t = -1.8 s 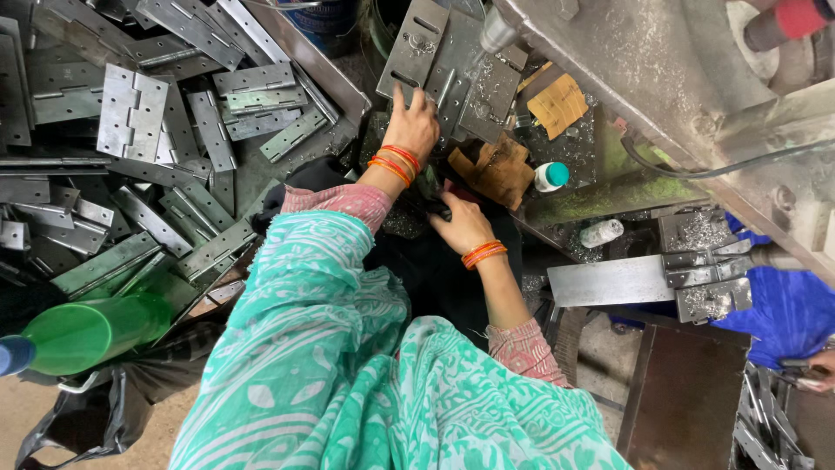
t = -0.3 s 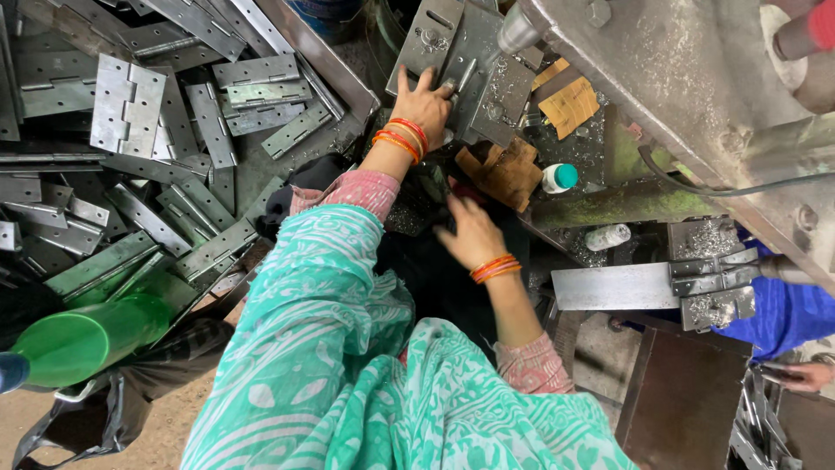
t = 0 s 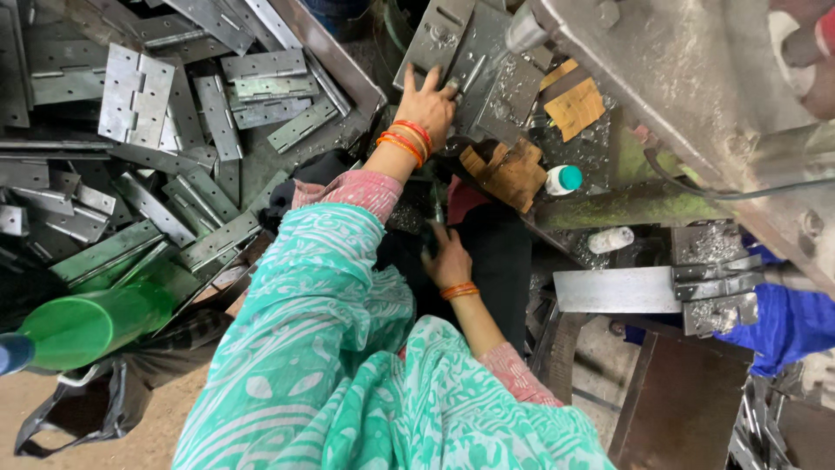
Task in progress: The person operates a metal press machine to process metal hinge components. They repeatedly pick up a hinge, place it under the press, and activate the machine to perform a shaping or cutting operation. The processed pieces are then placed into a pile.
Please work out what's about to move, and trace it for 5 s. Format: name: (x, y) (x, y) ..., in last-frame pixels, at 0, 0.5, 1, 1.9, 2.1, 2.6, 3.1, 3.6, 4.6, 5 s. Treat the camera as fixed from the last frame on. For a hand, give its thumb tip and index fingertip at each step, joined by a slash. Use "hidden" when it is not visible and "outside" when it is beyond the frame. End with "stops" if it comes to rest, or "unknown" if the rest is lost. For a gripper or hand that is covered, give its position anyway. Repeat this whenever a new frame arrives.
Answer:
press lever with black grip: (432, 238) (433, 236) (451, 211) (430, 237) (427, 233) (427, 218) (393, 225) (425, 224) (455, 215) (459, 209)
steel hinge: (470, 78) (472, 61) (476, 42) (480, 38) (461, 40) (438, 51) (438, 51) (438, 51) (438, 51) hidden
steel hinge: (303, 125) (303, 125) (303, 125) (303, 125) (303, 125) (286, 123) (225, 173) (275, 120) (472, 92) (473, 77)
left hand: (440, 122)/(445, 107) (450, 102)/(451, 93) (463, 82)/(460, 77) (477, 81)/(463, 71) (460, 82)/(459, 61) (280, 148)/(276, 128) (227, 200)/(210, 168) (261, 126)/(238, 95) (458, 148)/(452, 137) (476, 139)/(477, 122)
right hand: (421, 251)/(429, 219) (426, 245)/(433, 214) (444, 224)/(454, 194) (423, 243)/(428, 218) (422, 244)/(425, 216) (417, 227)/(424, 202) (386, 241)/(388, 215) (419, 238)/(423, 212) (451, 231)/(460, 202) (454, 225)/(460, 193)

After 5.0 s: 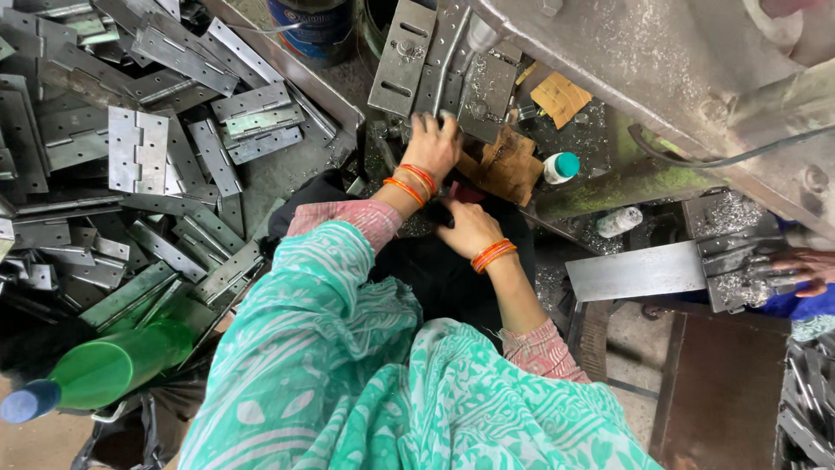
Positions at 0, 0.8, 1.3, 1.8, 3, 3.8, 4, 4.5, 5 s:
press lever with black grip: (442, 214) (438, 215) (431, 242) (434, 227) (433, 228) (428, 238) (434, 221) (434, 218) (459, 236)
steel hinge: (440, 89) (445, 79) (448, 78) (440, 69) (454, 47) (452, 41) (438, 58) (431, 99) (458, 124)
left hand: (451, 146)/(450, 129) (420, 134)/(439, 124) (433, 136)/(448, 120) (429, 108)/(428, 102) (444, 97)/(434, 94) (441, 85)/(434, 77) (436, 107)/(424, 98) (423, 136)/(418, 124) (434, 112)/(426, 99)
right hand: (439, 230)/(442, 199) (430, 227)/(438, 202) (422, 253)/(423, 227) (430, 240)/(435, 214) (428, 241)/(429, 211) (422, 250)/(423, 221) (429, 233)/(436, 205) (427, 229)/(434, 202) (468, 163)/(481, 142)

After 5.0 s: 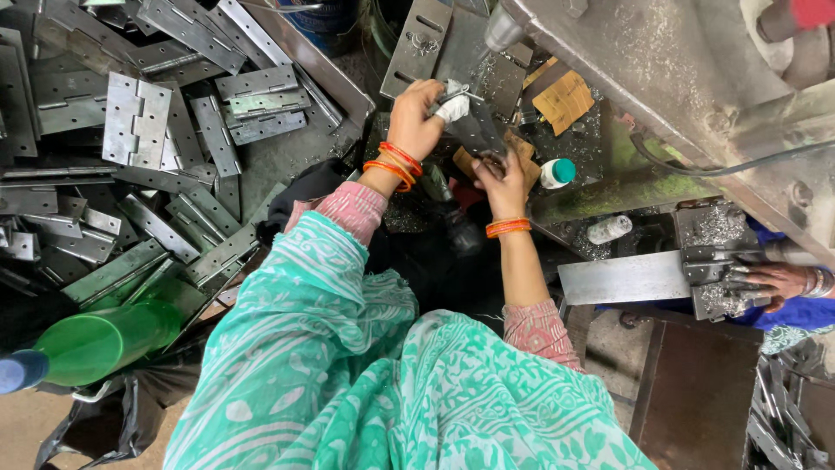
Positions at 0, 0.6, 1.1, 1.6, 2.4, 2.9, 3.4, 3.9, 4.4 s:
press lever with black grip: (463, 235) (463, 235) (441, 232) (448, 215) (446, 218) (435, 226) (428, 239) (434, 211) (428, 209)
steel hinge: (472, 123) (449, 102) (458, 88) (462, 81) (466, 63) (471, 45) (479, 31) (459, 35) (459, 35)
left hand: (451, 109)/(444, 96) (442, 145)/(439, 117) (436, 132)/(440, 112) (444, 115)/(443, 110) (454, 96)/(450, 91) (460, 102)/(448, 90) (460, 84)/(450, 76) (311, 152)/(301, 133) (235, 256)/(238, 236)
right hand: (477, 162)/(491, 142) (450, 160)/(455, 122) (433, 245)/(442, 213) (444, 228)/(452, 203) (441, 232)/(449, 207) (429, 235)/(434, 206) (417, 245)/(420, 220) (425, 219)/(428, 198) (416, 217)/(419, 194)

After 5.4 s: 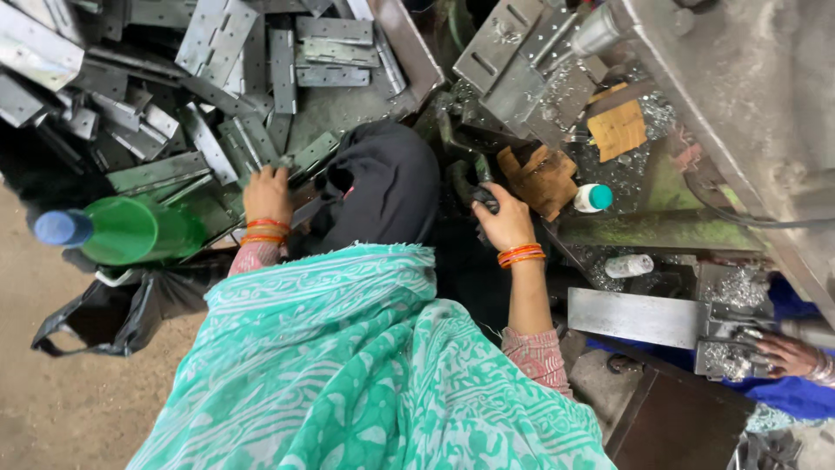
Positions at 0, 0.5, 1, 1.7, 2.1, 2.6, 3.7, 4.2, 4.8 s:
press lever with black grip: (483, 200) (490, 200) (489, 198) (463, 228) (485, 200) (475, 207) (461, 220) (485, 197) (462, 217)
steel hinge: (261, 185) (431, 24) (534, 61) (550, 66) (535, 64) (543, 55) (554, 47) (555, 44) (561, 34)
left hand: (282, 189)/(283, 176) (440, 48)/(429, 3) (489, 128)/(506, 105) (504, 119)/(531, 102) (502, 101)/(503, 94) (518, 91)/(515, 83) (530, 82)/(525, 79) (527, 87)/(517, 82) (534, 75)/(526, 69)
right hand: (474, 204)/(482, 185) (478, 206)/(487, 185) (477, 208)/(492, 185) (451, 235)/(462, 210) (477, 215)/(492, 189) (468, 216)/(480, 192) (453, 229)/(465, 205) (475, 209)/(490, 187) (454, 225)/(463, 200)

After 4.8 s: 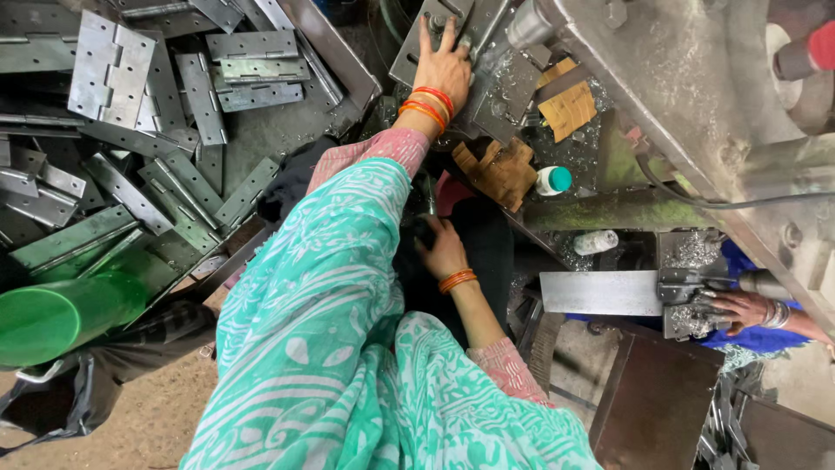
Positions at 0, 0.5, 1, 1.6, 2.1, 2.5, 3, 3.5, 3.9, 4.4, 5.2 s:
press lever with black grip: (423, 232) (442, 211) (457, 239) (457, 239) (458, 203) (433, 247) (442, 226) (441, 224) (418, 254) (446, 220) (433, 218)
steel hinge: (489, 29) (460, 89) (459, 120) (472, 107) (462, 80) (466, 87) (467, 72) (475, 54) (475, 60) (491, 36) (474, 34)
left hand: (469, 74)/(460, 67) (445, 140)/(439, 126) (450, 118)/(456, 103) (434, 91)/(442, 64) (443, 132)/(447, 105) (440, 125)/(455, 106) (450, 109)/(447, 102) (456, 100)/(453, 92) (459, 105)/(455, 97) (474, 88)/(462, 80) (258, 164)/(254, 144)
right hand: (416, 239)/(421, 212) (432, 223)/(437, 200) (451, 195)/(466, 170) (487, 149)/(496, 137) (450, 213)/(461, 184) (428, 255)/(439, 225) (435, 240)/(446, 209) (433, 235)/(444, 205) (409, 262)/(416, 235) (438, 232)/(449, 206) (427, 224)/(434, 201)

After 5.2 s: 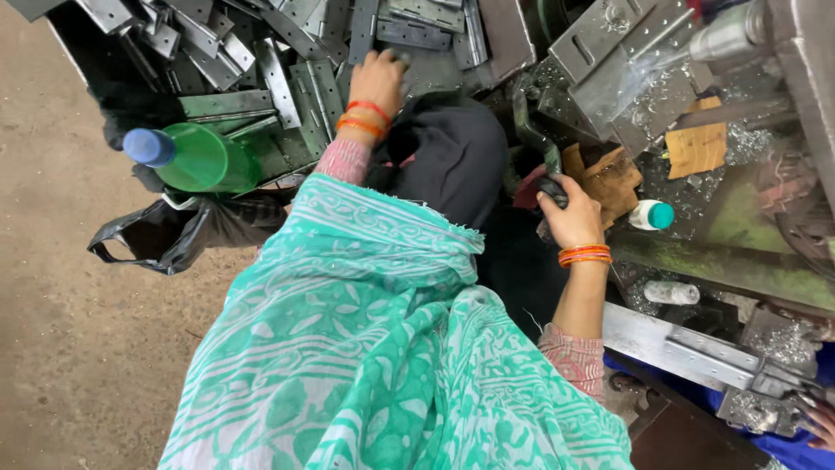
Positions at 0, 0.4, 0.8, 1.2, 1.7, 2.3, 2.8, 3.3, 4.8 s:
press lever with black grip: (552, 192) (550, 191) (553, 190) (557, 192) (560, 189) (543, 202) (535, 204) (513, 218) (521, 211)
steel hinge: (379, 112) (380, 109) (382, 109) (386, 104) (628, 43) (644, 62) (642, 64) (642, 72) (662, 47)
left hand: (403, 86)/(408, 65) (374, 119)/(375, 108) (376, 123)/(380, 109) (381, 120)/(381, 99) (588, 83)/(606, 49) (582, 108)/(606, 99) (587, 102)/(592, 89) (592, 104)/(600, 88) (615, 85)/(620, 74)
right hand: (542, 196)/(556, 178) (538, 192)/(550, 172) (544, 192)/(556, 173) (547, 194)/(560, 176) (549, 195)/(563, 176) (532, 210)/(552, 188) (523, 212)/(545, 187) (502, 222)/(516, 200) (512, 216)/(525, 200)

